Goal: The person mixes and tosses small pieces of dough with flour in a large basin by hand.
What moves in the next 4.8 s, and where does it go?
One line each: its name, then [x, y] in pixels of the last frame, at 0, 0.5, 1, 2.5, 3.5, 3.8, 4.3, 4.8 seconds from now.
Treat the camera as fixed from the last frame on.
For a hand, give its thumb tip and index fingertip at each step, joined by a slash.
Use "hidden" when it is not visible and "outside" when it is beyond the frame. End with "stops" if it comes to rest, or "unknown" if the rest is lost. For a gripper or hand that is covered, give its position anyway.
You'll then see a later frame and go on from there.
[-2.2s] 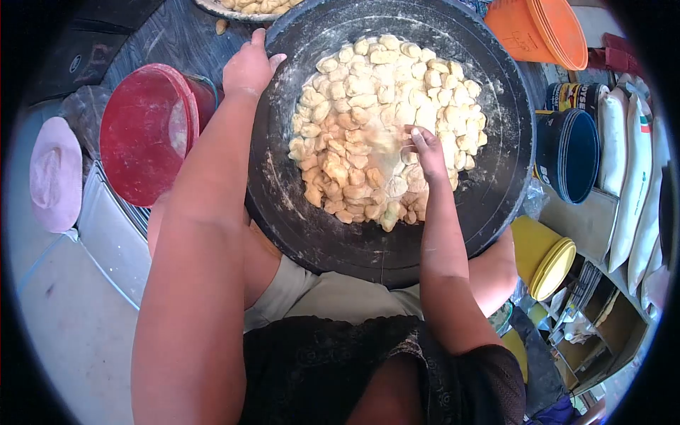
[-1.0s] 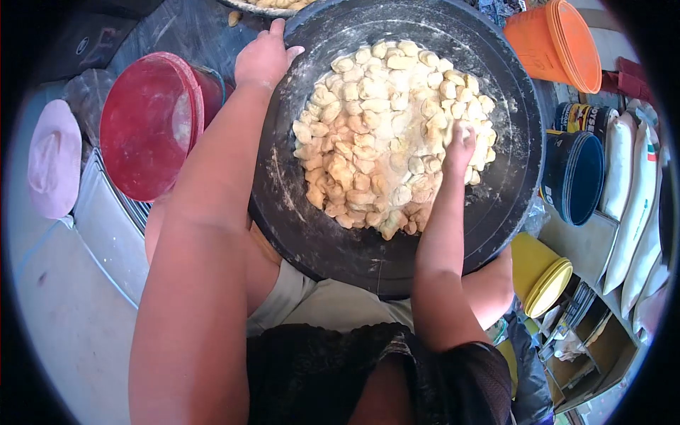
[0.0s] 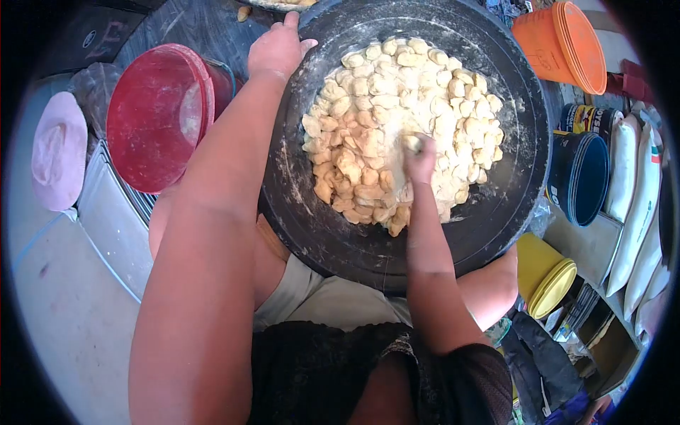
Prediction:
right hand: [407, 143]/[415, 135] [388, 138]/[397, 117] [413, 127]/[407, 132] [387, 121]/[399, 110] [415, 138]/[418, 136] [411, 112]/[419, 104] [399, 134]/[399, 129] [452, 102]/[447, 98]

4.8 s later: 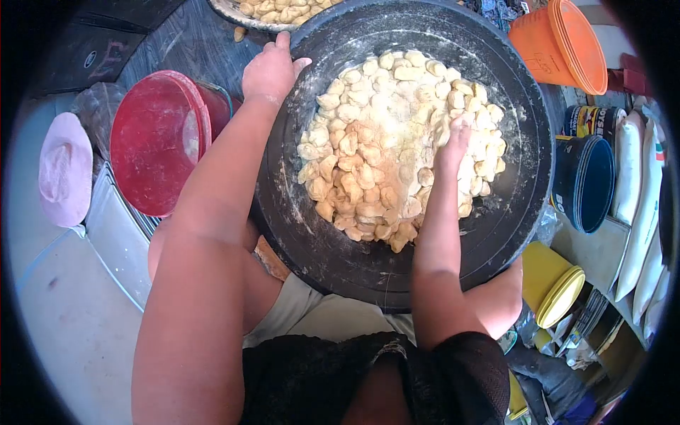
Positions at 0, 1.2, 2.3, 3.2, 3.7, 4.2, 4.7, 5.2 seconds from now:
left hand: [307, 59]/[281, 41] [309, 59]/[280, 40] [310, 58]/[281, 39] [308, 59]/[284, 43] [244, 42]/[234, 45] [233, 40]/[224, 42] [306, 22]/[280, 1] [297, 67]/[283, 30]
right hand: [451, 116]/[446, 112] [424, 87]/[423, 86] [384, 99]/[391, 91] [385, 137]/[387, 133] [334, 156]/[348, 127] [342, 157]/[355, 137] [369, 140]/[388, 120] [386, 130]/[412, 106]

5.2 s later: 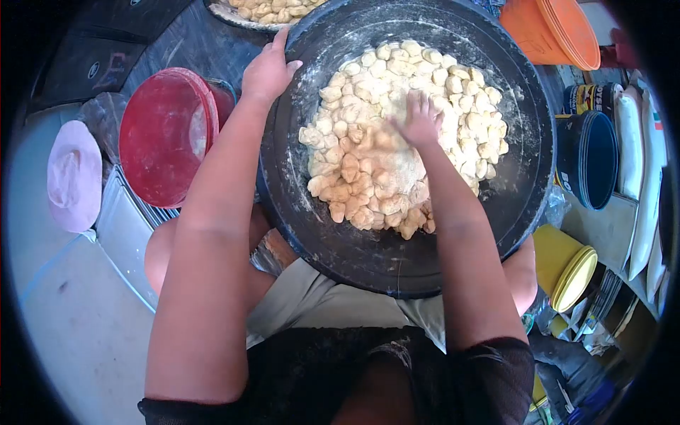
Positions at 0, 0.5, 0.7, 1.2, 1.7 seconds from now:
left hand: [298, 61]/[282, 27] [298, 61]/[282, 29] [298, 60]/[282, 32] [354, 131]/[332, 116] [357, 128]/[333, 106]
right hand: [388, 117]/[412, 93] [342, 143]/[339, 131] [317, 115]/[331, 88] [389, 194]/[394, 162] [368, 241]/[361, 213]

